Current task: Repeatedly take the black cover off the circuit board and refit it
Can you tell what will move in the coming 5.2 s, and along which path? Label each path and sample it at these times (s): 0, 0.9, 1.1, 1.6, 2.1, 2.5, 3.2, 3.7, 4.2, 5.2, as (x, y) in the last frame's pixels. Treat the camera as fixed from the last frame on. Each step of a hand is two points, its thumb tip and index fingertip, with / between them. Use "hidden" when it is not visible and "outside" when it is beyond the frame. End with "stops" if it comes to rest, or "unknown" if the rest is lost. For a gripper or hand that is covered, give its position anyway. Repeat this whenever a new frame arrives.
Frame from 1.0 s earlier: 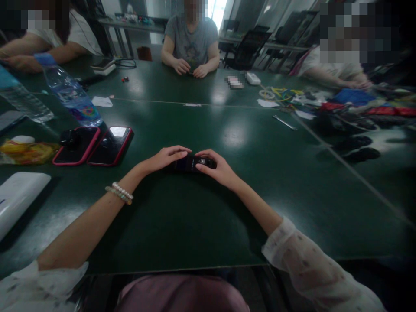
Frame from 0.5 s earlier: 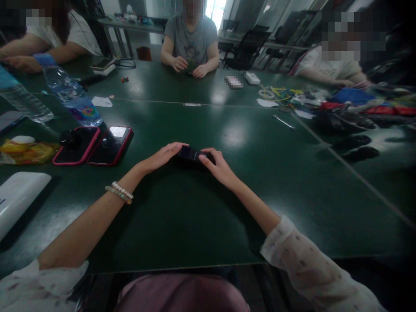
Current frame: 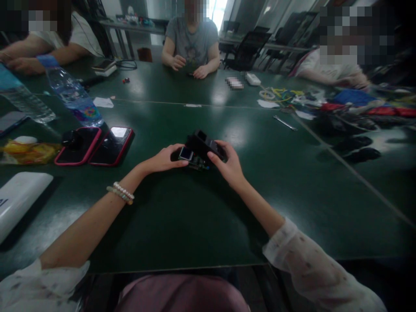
black plastic cover: (205, 148) (214, 147) (215, 146) (201, 151) (194, 160) (194, 161) (194, 162) (194, 162) (194, 161) (205, 148)
left hand: (187, 163)/(189, 147) (187, 167)/(190, 150) (186, 167)/(190, 149) (187, 167)/(187, 151) (185, 150)/(189, 147) (186, 152)/(190, 150) (187, 155)/(191, 151) (187, 152)/(191, 151) (186, 149)/(190, 152) (178, 141)/(187, 149)
right hand: (209, 154)/(213, 144) (213, 154)/(221, 142) (214, 154)/(221, 141) (203, 160)/(208, 143) (197, 172)/(197, 154) (196, 172)/(197, 154) (199, 165)/(196, 157) (197, 165)/(196, 157) (199, 162)/(197, 156) (207, 155)/(212, 144)

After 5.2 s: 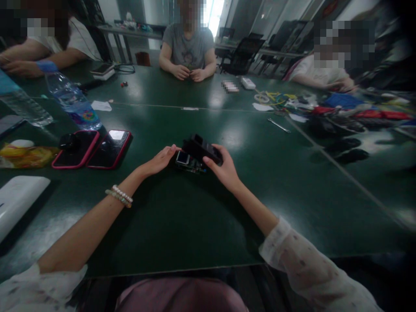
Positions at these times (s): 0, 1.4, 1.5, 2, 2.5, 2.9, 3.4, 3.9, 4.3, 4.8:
black plastic cover: (202, 151) (213, 146) (209, 145) (195, 160) (193, 164) stops
left hand: (176, 144)/(185, 151) (186, 171)/(186, 156) (186, 171)/(185, 156) (186, 173)/(184, 151) (185, 157)/(188, 153) (185, 158)/(188, 153) stops
right hand: (204, 158)/(209, 147) (211, 155)/(220, 144) (209, 155)/(217, 142) (197, 171)/(200, 155) (194, 174)/(198, 157) (197, 167)/(198, 155) stops

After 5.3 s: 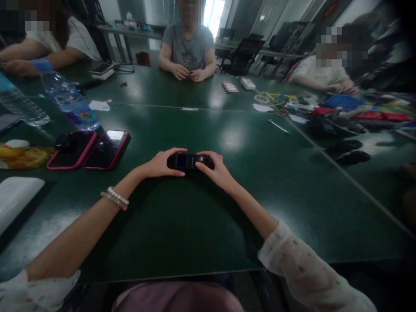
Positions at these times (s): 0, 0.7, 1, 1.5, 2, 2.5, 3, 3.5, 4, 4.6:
black plastic cover: (193, 162) (193, 161) (193, 161) (194, 160) (199, 155) (215, 146) (214, 148) (197, 157) (194, 161) (194, 164)
left hand: (182, 174)/(187, 151) (181, 171)/(188, 153) (181, 171)/(187, 153) (181, 170)/(187, 153) (182, 169)/(186, 155) (180, 169)/(187, 154) (181, 169)/(187, 154) (181, 169)/(186, 156) (185, 162)/(186, 148) (184, 164)/(188, 150)
right hand: (196, 164)/(198, 156) (197, 170)/(198, 154) (197, 170)/(198, 156) (197, 169)/(199, 155) (200, 165)/(205, 149) (214, 153)/(223, 145) (213, 155)/(221, 144) (199, 170)/(201, 151) (198, 170)/(196, 154) (198, 167)/(197, 157)

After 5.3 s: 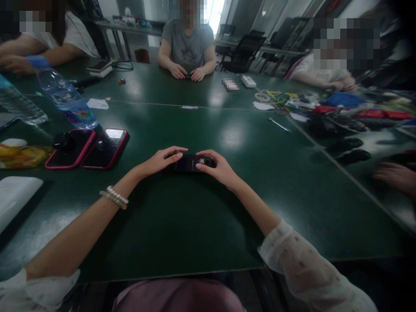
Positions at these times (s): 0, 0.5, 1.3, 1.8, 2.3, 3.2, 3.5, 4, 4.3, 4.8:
black plastic cover: (193, 163) (193, 162) (193, 158) (214, 143) (210, 148) (193, 160) (192, 162) (192, 164) (192, 163) (191, 159)
left hand: (182, 155)/(187, 151) (182, 153)/(187, 150) (182, 171)/(185, 149) (181, 168)/(186, 151) (181, 168)/(186, 152) (183, 172)/(187, 147) (183, 160)/(187, 150) (182, 157)/(187, 152) (182, 156)/(188, 152) (183, 171)/(185, 147)
right hand: (197, 166)/(197, 156) (197, 167)/(197, 156) (196, 169)/(198, 152) (213, 153)/(222, 141) (211, 157)/(217, 143) (198, 170)/(196, 154) (194, 172)/(196, 153) (196, 169)/(196, 156) (195, 168)/(195, 157) (196, 162)/(197, 154)

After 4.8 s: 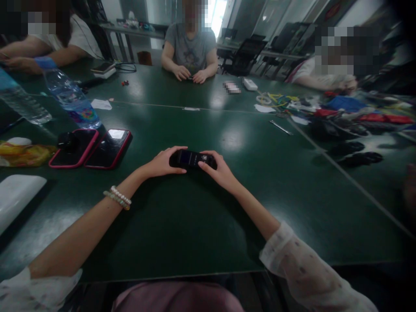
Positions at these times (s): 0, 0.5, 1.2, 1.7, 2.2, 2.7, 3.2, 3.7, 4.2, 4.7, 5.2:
black plastic cover: (194, 160) (195, 161) (221, 144) (217, 149) (216, 144) (196, 159) (195, 163) (196, 166) (195, 165) stops
left hand: (186, 172)/(187, 148) (183, 168)/(187, 149) (184, 168)/(187, 152) (184, 167)/(188, 150) (184, 168)/(188, 151) (187, 170)/(185, 143) (185, 157)/(188, 150) (186, 156)/(190, 152) (187, 155)/(190, 152) (187, 162)/(189, 153) (186, 172)/(189, 151)
right hand: (199, 164)/(200, 155) (197, 171)/(198, 154) (220, 149)/(228, 141) (214, 156)/(224, 141) (216, 153)/(223, 139) (200, 170)/(200, 151) (197, 171)/(199, 156) (199, 169)/(199, 157) (198, 169)/(198, 159) (199, 167)/(199, 157) (199, 164)/(199, 156)

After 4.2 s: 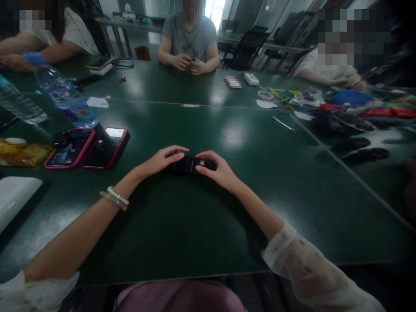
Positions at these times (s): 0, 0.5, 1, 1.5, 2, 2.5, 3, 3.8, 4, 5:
black plastic cover: (193, 165) (194, 162) (194, 161) (194, 160) (194, 160) (194, 160) (219, 141) (214, 145) (208, 143) (193, 162)
left hand: (185, 154)/(188, 151) (185, 161)/(188, 151) (184, 172)/(188, 150) (184, 170)/(187, 150) (186, 169)/(188, 151) (184, 173)/(188, 151) (185, 168)/(185, 155) (183, 169)/(188, 154) (183, 169)/(187, 154) (184, 161)/(188, 153)
right hand: (197, 169)/(197, 158) (198, 166)/(197, 156) (198, 163)/(197, 155) (198, 163)/(197, 155) (198, 163)/(197, 155) (197, 170)/(199, 155) (217, 149)/(227, 140) (213, 154)/(222, 141) (210, 155)/(219, 138) (197, 167)/(198, 155)

